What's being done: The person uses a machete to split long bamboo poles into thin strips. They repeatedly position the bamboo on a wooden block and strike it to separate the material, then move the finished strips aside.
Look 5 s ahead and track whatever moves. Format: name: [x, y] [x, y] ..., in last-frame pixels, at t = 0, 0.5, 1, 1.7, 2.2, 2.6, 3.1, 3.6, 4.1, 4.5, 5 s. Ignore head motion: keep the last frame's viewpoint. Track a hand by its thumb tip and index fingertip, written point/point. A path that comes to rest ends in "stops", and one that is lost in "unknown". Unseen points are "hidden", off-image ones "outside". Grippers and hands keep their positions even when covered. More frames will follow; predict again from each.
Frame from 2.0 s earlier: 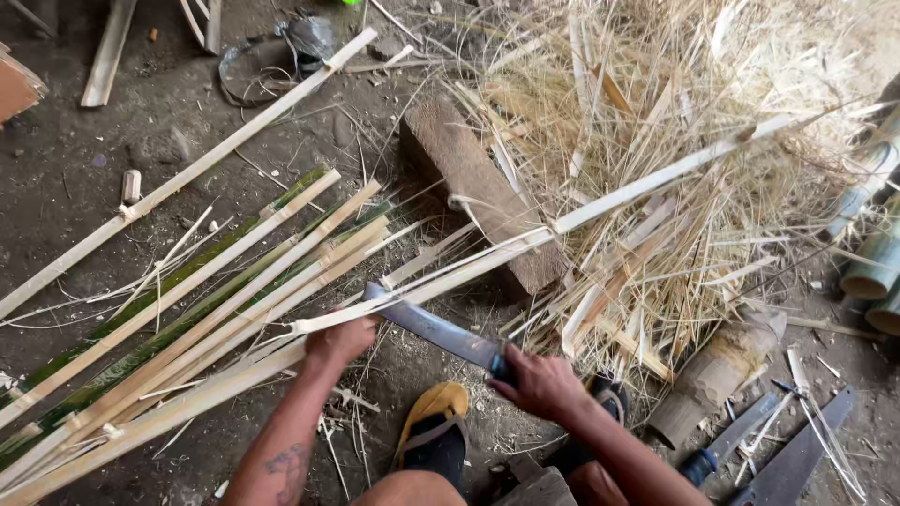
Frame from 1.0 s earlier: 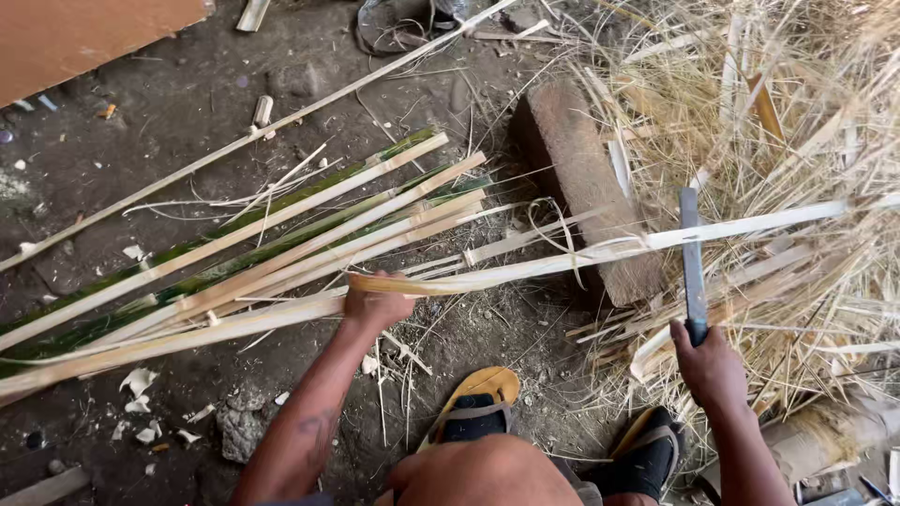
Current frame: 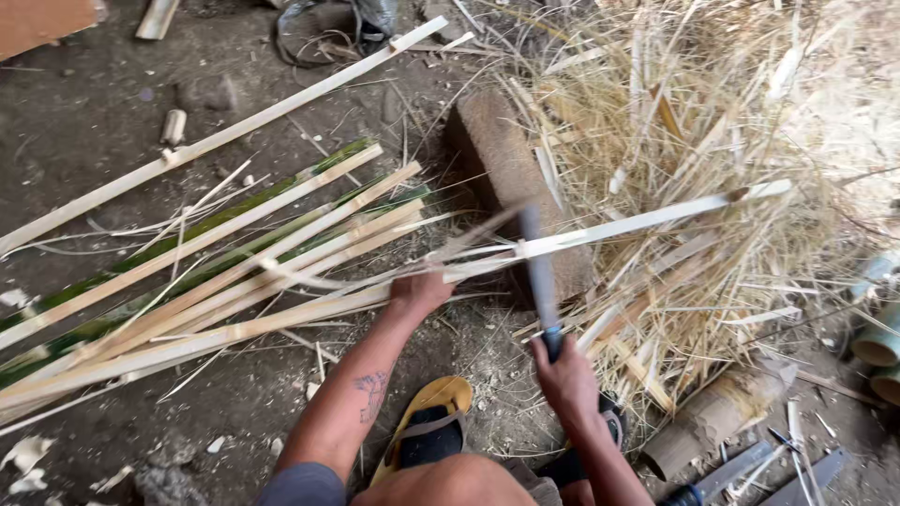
machete with dark handle: [541, 285] [525, 286] [462, 337] [545, 291] [599, 278] [613, 275] [683, 279] [541, 294] [503, 308] [492, 301] [510, 292]
long pale bamboo strip: [387, 291] [389, 300] [370, 320] [346, 321] [326, 329] [320, 328] [308, 328] [288, 314] stops
bunch of thin bamboo offcuts: [408, 268] [497, 281] [486, 326] [508, 325] [493, 355] [490, 366] [476, 370] [486, 344] [392, 204] [286, 195] [282, 164]
left hand: [449, 279]/[434, 277] [392, 301]/[388, 304] [386, 310]/[375, 313] [378, 303]/[369, 304] [340, 321]/[332, 316] [333, 317]/[316, 327] [306, 318]/[297, 318] [388, 238]/[397, 232] [381, 249]/[328, 194] [283, 231]/[288, 223] [286, 223]/[274, 217]
right hand: [541, 346]/[559, 358] [539, 360]/[558, 365] [508, 390]/[529, 380] [560, 353]/[585, 353] [608, 328]/[633, 334] [605, 325]/[627, 334] [667, 325]/[683, 348] [520, 354]/[520, 375] [501, 371]/[506, 393] [492, 369]/[498, 392] [496, 358]/[500, 373]

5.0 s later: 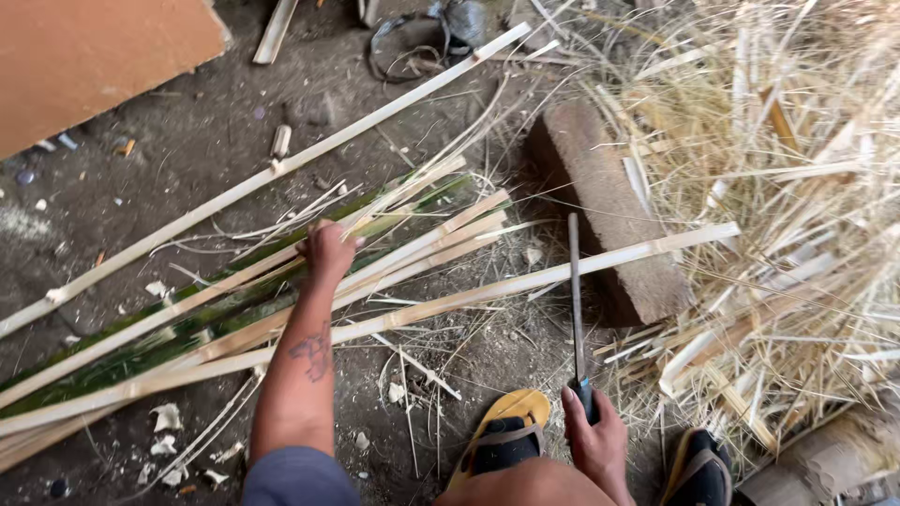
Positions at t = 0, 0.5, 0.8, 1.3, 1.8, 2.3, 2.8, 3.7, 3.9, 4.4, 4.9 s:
machete with dark handle: [578, 318] [645, 322] [677, 359] [830, 332] [662, 356] [662, 351] [724, 383] [630, 361] [643, 351] [636, 348] [625, 324]
long pale bamboo strip: [359, 329] [359, 329] [359, 329] [359, 329] [359, 329] [359, 329] [359, 329] [713, 279] [620, 254] [680, 241] [679, 227]
bunch of thin bamboo offcuts: [373, 208] [579, 103] [840, 87] [682, 265] [795, 174] stops
left hand: [354, 239]/[343, 232] [538, 162]/[522, 150] [781, 154]/[756, 145] [588, 309]/[582, 295] [600, 313]/[596, 307] [723, 262]/[757, 254] [563, 254]/[559, 237] [761, 227]/[782, 189] [528, 284]/[507, 224] [600, 270]/[606, 224] [438, 302]/[422, 286]
right hand: [562, 387]/[565, 402] [612, 370]/[609, 359] [628, 394]/[631, 390] [716, 410]/[748, 403] [642, 437]/[648, 428] [623, 397]/[628, 399] [676, 384]/[676, 389] [603, 389]/[598, 389] [607, 392]/[600, 389] [606, 385]/[605, 388] [599, 398]/[621, 395]

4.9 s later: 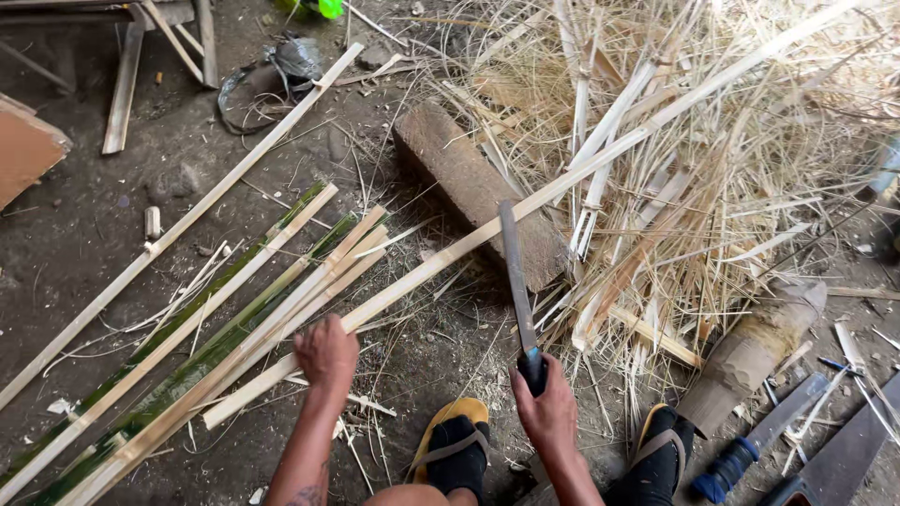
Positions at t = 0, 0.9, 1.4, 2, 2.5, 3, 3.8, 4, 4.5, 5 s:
machete with dark handle: [520, 298] [498, 278] [623, 207] [521, 244] [529, 246] [653, 204] [611, 195] [495, 288] [481, 301] [554, 225]
long pale bamboo strip: [541, 197] [537, 193] [551, 200] [536, 192] [541, 194] [556, 175] [551, 187] [555, 190] [554, 185] [553, 178]
left hand: [350, 334]/[331, 324] [370, 339]/[368, 350] [345, 355]/[338, 372] [378, 318]/[365, 337] [341, 347]/[332, 365] [389, 305]/[378, 311] [388, 330]/[380, 347] [403, 314]/[398, 331] [371, 340]/[359, 355] [473, 279]/[468, 293]
right hand: [515, 373]/[537, 363] [543, 332]/[572, 329] [632, 256]/[658, 279] [543, 304]/[568, 312] [582, 292]/[607, 294] [702, 261]/[748, 252] [622, 256]/[646, 274] [550, 342]/[574, 342] [539, 336]/[560, 321] [583, 288]/[606, 298]

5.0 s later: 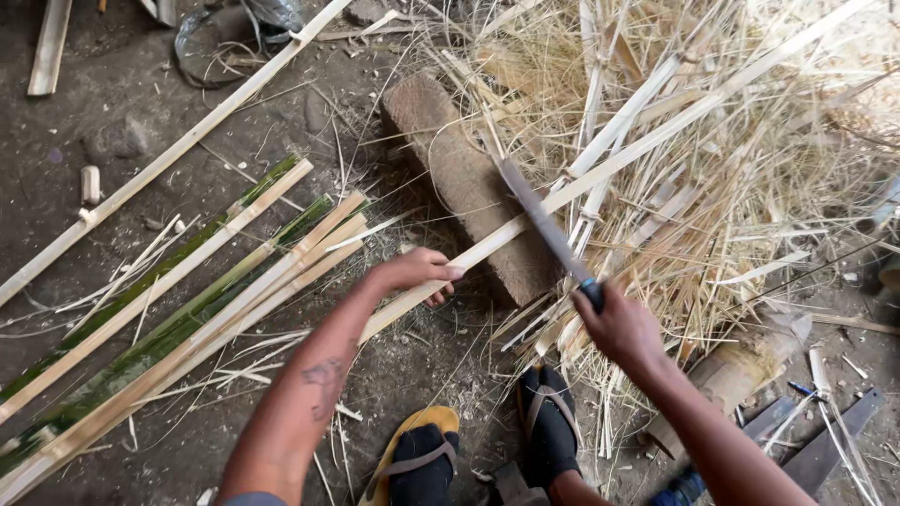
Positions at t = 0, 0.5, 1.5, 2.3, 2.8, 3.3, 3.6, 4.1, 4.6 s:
machete with dark handle: [548, 232] [505, 278] [605, 210] [449, 327] [639, 212] [700, 184] [532, 250] [463, 326] [523, 260]
long pale bamboo strip: [562, 197] [551, 215] [509, 231] [508, 240] [510, 243] [514, 238] [530, 211] [532, 228] [519, 233]
left hand: [455, 279]/[447, 291] [437, 299]/[426, 305] [338, 338]/[331, 360] [386, 308]/[373, 332] [352, 328]/[343, 350] [328, 334]/[314, 355] [390, 310]/[374, 317] [401, 312]/[391, 324] [399, 321]/[386, 337]
right hand: [571, 305]/[591, 316] [542, 332]/[572, 330] [621, 264]/[637, 281] [518, 362]/[541, 356] [625, 273]/[645, 296] [700, 238]/[731, 259] [556, 320]/[576, 328] [528, 364]/[553, 361] [559, 327]/[577, 335]

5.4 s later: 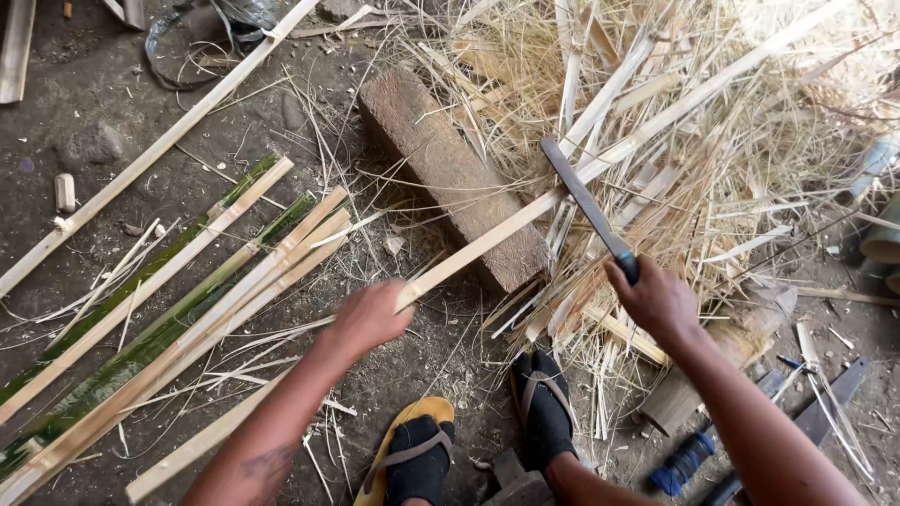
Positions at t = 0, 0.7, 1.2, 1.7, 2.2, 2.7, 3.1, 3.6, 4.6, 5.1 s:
machete with dark handle: [591, 209] [548, 216] [584, 203] [647, 181] [517, 262] [503, 240] [487, 272] [505, 279] [472, 295] [634, 175]
long pale bamboo strip: [506, 229] [491, 221] [478, 227] [481, 223] [478, 245] [454, 244] [456, 260] [469, 257] [453, 258] [475, 238]
left hand: [402, 311]/[396, 301] [379, 303]/[360, 319] [367, 309]/[354, 331] [304, 339]/[290, 348] [439, 268]/[437, 274] [413, 286]/[400, 300] [411, 292]/[400, 312] [383, 315]/[372, 330] [401, 298]/[389, 315] [375, 315]/[358, 337]
right hand: [611, 269]/[632, 281] [583, 280]/[595, 291] [601, 267]/[626, 277] [655, 253]/[685, 262] [562, 319]/[587, 322] [540, 326]/[567, 324] [532, 337]/[558, 335] [569, 325]/[592, 316] [530, 345]/[552, 338] [639, 239]/[660, 253]

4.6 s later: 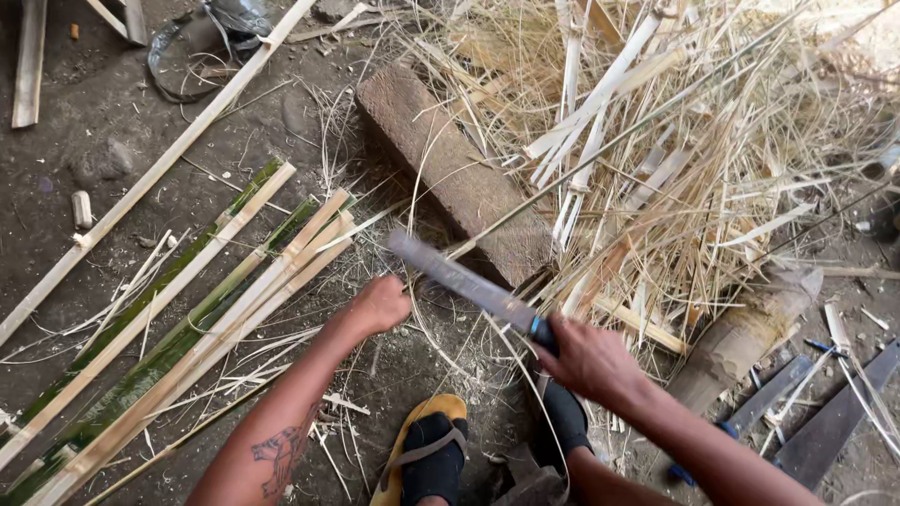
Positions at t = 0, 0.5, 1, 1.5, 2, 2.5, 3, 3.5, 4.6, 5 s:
machete with dark handle: [475, 290] [634, 159] [674, 127] [689, 134] [536, 252] [518, 266] [503, 265] [552, 215] [612, 179] [666, 139]
long pale bamboo strip: [457, 253] [478, 232] [476, 217] [478, 229] [465, 215] [462, 223] [474, 218] [485, 227] [492, 222] [490, 221]
left hand: [407, 296]/[397, 312] [382, 313]/[367, 335] [348, 328]/[333, 350] [371, 314]/[369, 330] [419, 190]/[437, 200] [363, 158]/[349, 155] [433, 261]/[422, 268] [386, 301]/[379, 323] [369, 314]/[362, 335] [335, 332]/[330, 347]
right hand: [535, 336]/[559, 329] [643, 224]/[666, 238] [687, 200]/[719, 211] [701, 200]/[733, 220] [575, 320]/[602, 313] [565, 329]/[593, 315] [556, 319]/[582, 317] [594, 280]/[612, 276] [625, 244]/[643, 262] [672, 196]/[703, 216]

